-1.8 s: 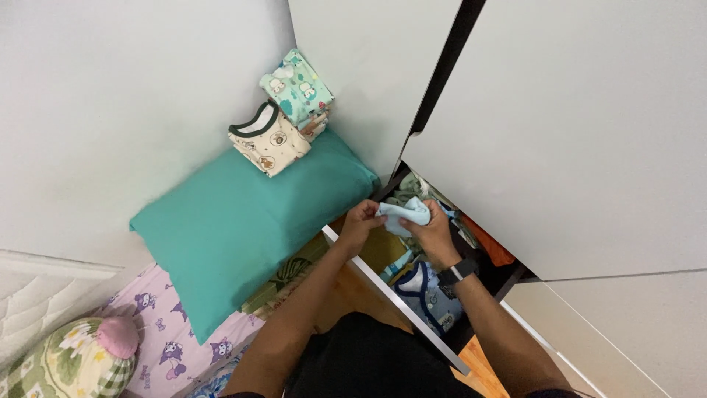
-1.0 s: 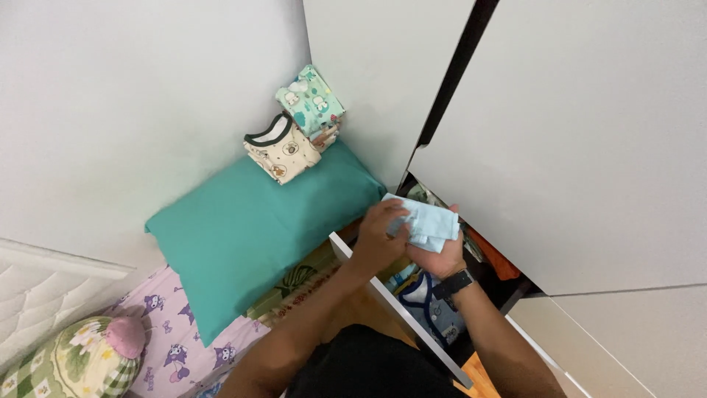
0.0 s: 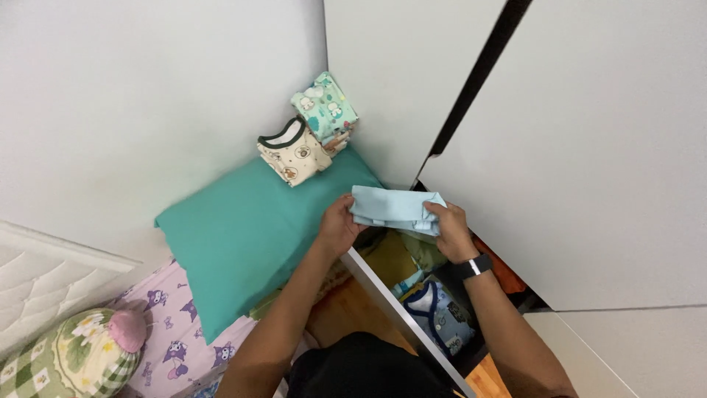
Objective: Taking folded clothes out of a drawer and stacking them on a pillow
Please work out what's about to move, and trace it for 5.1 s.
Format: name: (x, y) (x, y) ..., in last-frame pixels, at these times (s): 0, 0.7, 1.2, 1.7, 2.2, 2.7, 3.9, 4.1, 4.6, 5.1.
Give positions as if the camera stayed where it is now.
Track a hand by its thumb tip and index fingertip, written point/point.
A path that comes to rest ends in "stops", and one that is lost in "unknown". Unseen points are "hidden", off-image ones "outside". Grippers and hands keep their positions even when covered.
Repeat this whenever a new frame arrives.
small light blue garment: (398, 209) (370, 208) (383, 216) (367, 212) (336, 211) (306, 210) stops
blue printed shirt with navy trim: (440, 316) (440, 316) (440, 316) (440, 316) (440, 316) (440, 316) (433, 314) (430, 310) (446, 228) (388, 227)
left hand: (349, 197)/(359, 194) (363, 199)/(368, 185) (364, 207)/(364, 196) (359, 210)/(353, 201) (321, 209)/(320, 209) (301, 217)/(276, 204) (404, 264)/(404, 255) (401, 268)/(400, 257) (398, 215)/(426, 227) (393, 239)/(388, 201)
right hand: (426, 202)/(420, 202) (385, 205)/(390, 184) (390, 207)/(393, 204) (375, 198)/(375, 201) (350, 199)/(351, 188) (353, 214)/(353, 200) (437, 335)/(434, 309) (433, 334)/(430, 305) (450, 247)/(448, 223) (388, 243)/(396, 212)

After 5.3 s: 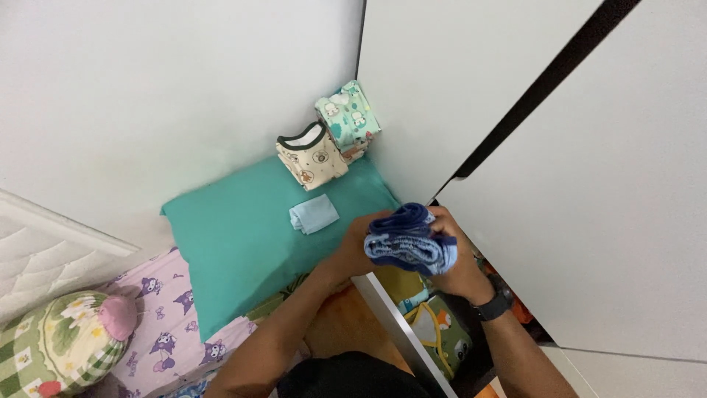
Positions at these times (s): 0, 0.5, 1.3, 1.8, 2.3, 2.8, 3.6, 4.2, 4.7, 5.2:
blue printed shirt with navy trim: (410, 240) (360, 208) (348, 179) (343, 102) (346, 104) (350, 107) stops
green animal-print shirt with yellow trim: (440, 334) (440, 334) (440, 334) (440, 334) (440, 334) (440, 334) (440, 334) (427, 331) (465, 324) (430, 253)
left hand: (404, 259)/(402, 225) (365, 221)/(366, 210) (338, 164)/(344, 170) (339, 126)/(334, 122) (337, 126)/(334, 116) (374, 212)/(372, 199) (390, 241)/(390, 239) (390, 251)/(393, 246) (395, 257)/(394, 253) (399, 225)/(424, 235)
right hand: (408, 264)/(421, 232) (371, 227)/(380, 210) (369, 217)/(344, 182) (357, 136)/(345, 109) (351, 152)/(347, 115) (388, 216)/(387, 192) (453, 323)/(452, 296) (436, 333)/(438, 319) (474, 324)/(477, 312) (445, 269)/(442, 236)

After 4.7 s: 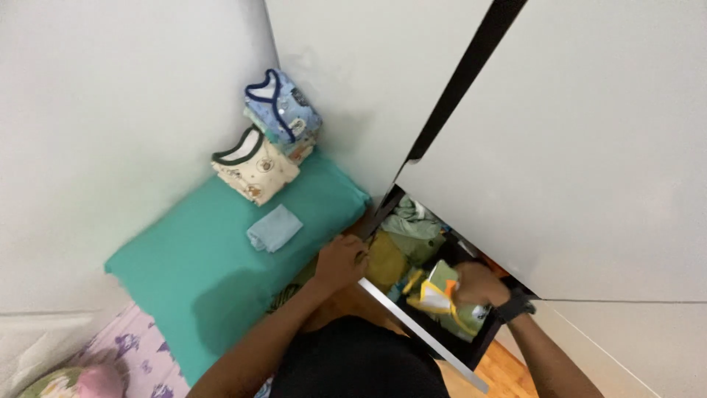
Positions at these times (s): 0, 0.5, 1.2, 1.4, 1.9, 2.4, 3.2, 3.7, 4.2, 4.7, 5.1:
green animal-print shirt with yellow trim: (447, 298) (389, 250) (332, 214) (331, 213) (309, 207) (320, 187) (319, 178) (317, 168) stops
left hand: (363, 254)/(362, 250) (356, 225)/(385, 227) (324, 205)/(352, 200) (310, 196)/(344, 191) (294, 191)/(323, 178) (285, 170)/(305, 163) (304, 181)/(301, 182) (278, 203)/(275, 175) (295, 192)/(289, 171) (382, 232)/(386, 226) (394, 237)/(400, 230)
right hand: (456, 295)/(457, 281) (408, 262)/(399, 228) (333, 266)/(355, 183) (345, 249)/(358, 179) (317, 263)/(318, 193) (341, 200)/(335, 191) (325, 189)/(332, 185) (321, 215)/(304, 184) (325, 212)/(315, 194) (364, 288)/(356, 287) (377, 281)/(378, 288)

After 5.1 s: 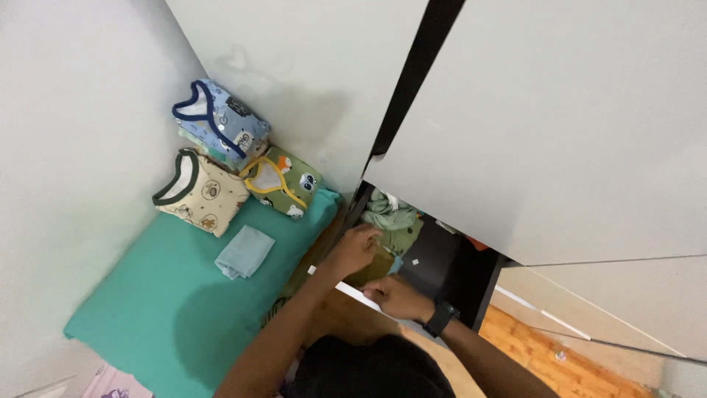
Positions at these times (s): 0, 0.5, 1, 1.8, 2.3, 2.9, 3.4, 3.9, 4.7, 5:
pale sage green garment: (389, 211) (389, 211) (389, 211) (389, 211) (389, 211) (374, 230) (374, 237) (322, 247) (360, 229) (359, 224)
left hand: (376, 245)/(381, 235) (378, 247)/(381, 239) (379, 251)/(384, 241) (368, 270)/(373, 261) (365, 275)/(372, 263) (366, 272)/(371, 263) (362, 253)/(373, 250) (285, 215)/(332, 205) (279, 235)/(313, 196) (278, 219)/(302, 195)
right hand: (365, 294)/(367, 301) (367, 300)/(365, 301) (363, 299)/(375, 305) (355, 313)/(365, 321) (378, 280)/(372, 271) (392, 242)/(394, 232) (394, 252)/(396, 237) (343, 268)/(351, 224) (439, 202)/(395, 184) (401, 207)/(391, 191)

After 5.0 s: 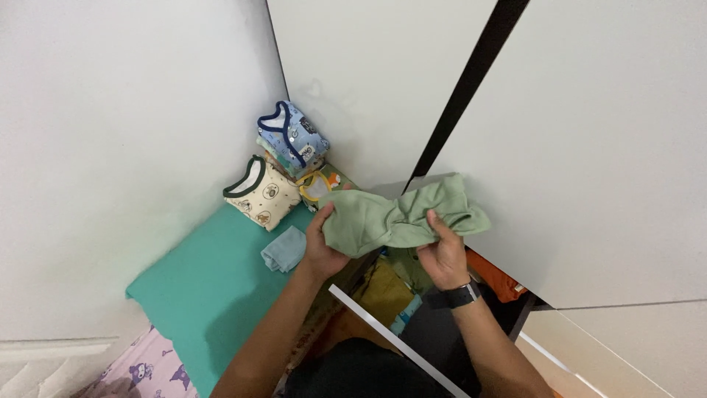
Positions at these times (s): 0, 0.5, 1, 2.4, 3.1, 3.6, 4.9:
small light blue garment: (285, 250) (285, 250) (285, 250) (285, 250) (285, 250) (305, 228) (297, 220)
pale sage green garment: (402, 217) (390, 214) (338, 220) (292, 225) (273, 224) (275, 244) (304, 245)
left hand: (329, 205)/(352, 190) (299, 205)/(326, 189) (314, 219)/(341, 197) (273, 224)/(276, 220) (264, 227)/(263, 224) (261, 242)/(261, 236) (279, 229)/(258, 220)
right hand: (439, 215)/(431, 201) (432, 214)/(420, 201) (335, 246)/(341, 197) (325, 203)/(324, 207) (321, 229)/(326, 230) (306, 241)/(317, 229) (314, 239)/(312, 204)

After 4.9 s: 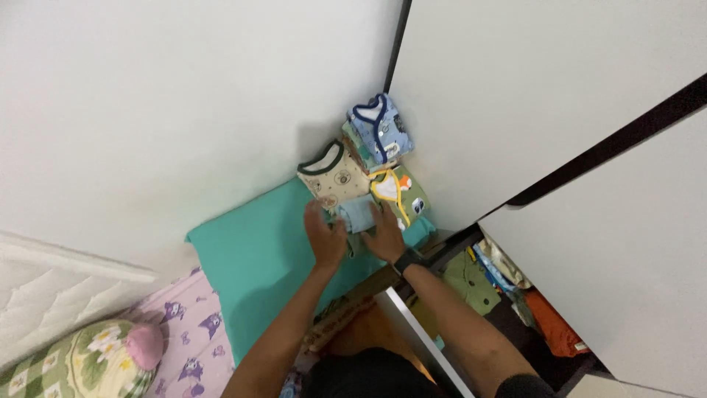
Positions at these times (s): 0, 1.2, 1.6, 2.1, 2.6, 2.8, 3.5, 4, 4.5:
olive green buttoned shirt: (471, 282) (471, 282) (471, 282) (484, 276) (442, 272) (435, 265) (440, 242) (399, 243) (406, 186)
left hand: (336, 217)/(317, 203) (338, 234)/(327, 212) (432, 267)/(435, 263) (440, 271)/(440, 265) (414, 237)/(442, 243) (395, 228)/(430, 229) (425, 228)/(401, 193) (391, 229)/(390, 225) (394, 190)/(381, 187)
right hand: (362, 234)/(371, 200) (398, 245)/(396, 224) (484, 290)/(483, 293) (478, 279)/(477, 273) (447, 313)/(455, 289) (434, 316)/(434, 268) (435, 253)/(439, 221) (427, 248)/(420, 242) (417, 199)/(420, 195)

